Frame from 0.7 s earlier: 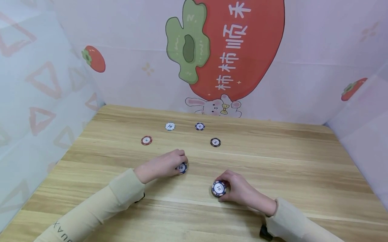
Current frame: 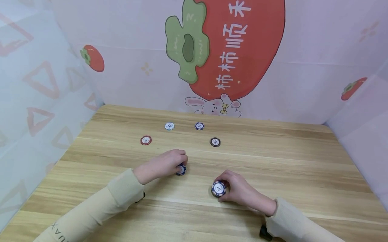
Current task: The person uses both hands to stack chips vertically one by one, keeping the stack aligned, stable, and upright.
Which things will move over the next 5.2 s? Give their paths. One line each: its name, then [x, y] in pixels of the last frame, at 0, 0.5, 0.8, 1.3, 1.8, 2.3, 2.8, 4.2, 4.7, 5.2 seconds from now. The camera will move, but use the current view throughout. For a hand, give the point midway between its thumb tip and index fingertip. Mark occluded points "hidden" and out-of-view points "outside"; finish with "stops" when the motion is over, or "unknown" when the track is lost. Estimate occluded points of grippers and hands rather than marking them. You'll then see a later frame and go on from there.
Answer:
blue poker chip: [181, 169] [182, 172] [185, 174] [190, 180] [194, 181] [199, 180] [206, 182] [216, 187] stops
left hand: [180, 169] [179, 173] [183, 175] [188, 181] [192, 180] [196, 177] [201, 180] [210, 184] stops

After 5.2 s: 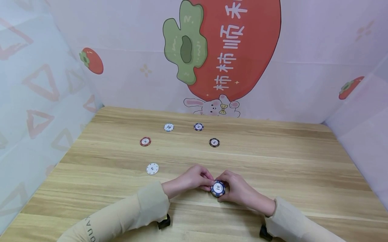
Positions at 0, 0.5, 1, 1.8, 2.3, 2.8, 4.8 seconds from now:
left hand: [211, 184] [205, 182] [195, 181] [176, 168] [161, 166] [152, 170] [157, 171]

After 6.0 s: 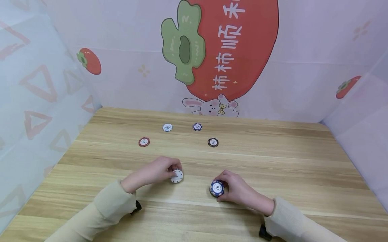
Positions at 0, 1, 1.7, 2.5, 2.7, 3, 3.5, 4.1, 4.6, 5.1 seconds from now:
white poker chip: [176, 175] [192, 178] [204, 183] [212, 185] [214, 186] [215, 187] stops
left hand: [175, 175] [190, 176] [201, 180] [207, 183] [209, 185] [210, 186] [211, 186] [212, 183] [210, 168] [208, 157]

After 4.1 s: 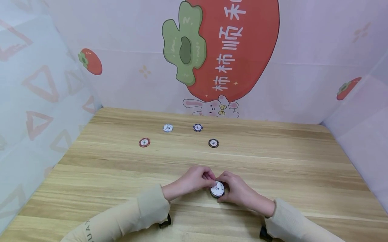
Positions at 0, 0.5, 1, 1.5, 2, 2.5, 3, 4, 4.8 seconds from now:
black poker chip: [213, 143] [213, 143] [213, 143] [213, 143] [215, 144] [215, 146] [213, 149] [210, 153] [207, 160]
left hand: [212, 184] [210, 169] [208, 158] [211, 147] [213, 146] [214, 148] [211, 149] [210, 152] [206, 161]

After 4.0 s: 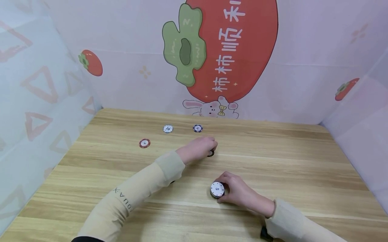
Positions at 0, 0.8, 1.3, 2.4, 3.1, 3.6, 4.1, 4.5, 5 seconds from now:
black poker chip: [210, 153] [207, 161] [203, 168] [206, 176] [212, 183] [215, 186] stops
left hand: [210, 153] [206, 161] [202, 169] [205, 173] [210, 179] [212, 181] stops

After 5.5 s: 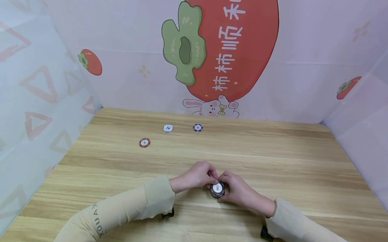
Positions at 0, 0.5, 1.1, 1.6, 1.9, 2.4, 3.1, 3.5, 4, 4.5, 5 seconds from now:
purple poker chip: [198, 127] [198, 127] [198, 127] hidden hidden hidden hidden hidden [199, 135] [199, 136] [197, 139]
left hand: [214, 184] [210, 168] [204, 151] [201, 137] [199, 131] [199, 130] [197, 133] [197, 134] [195, 134] [197, 133] [195, 136]

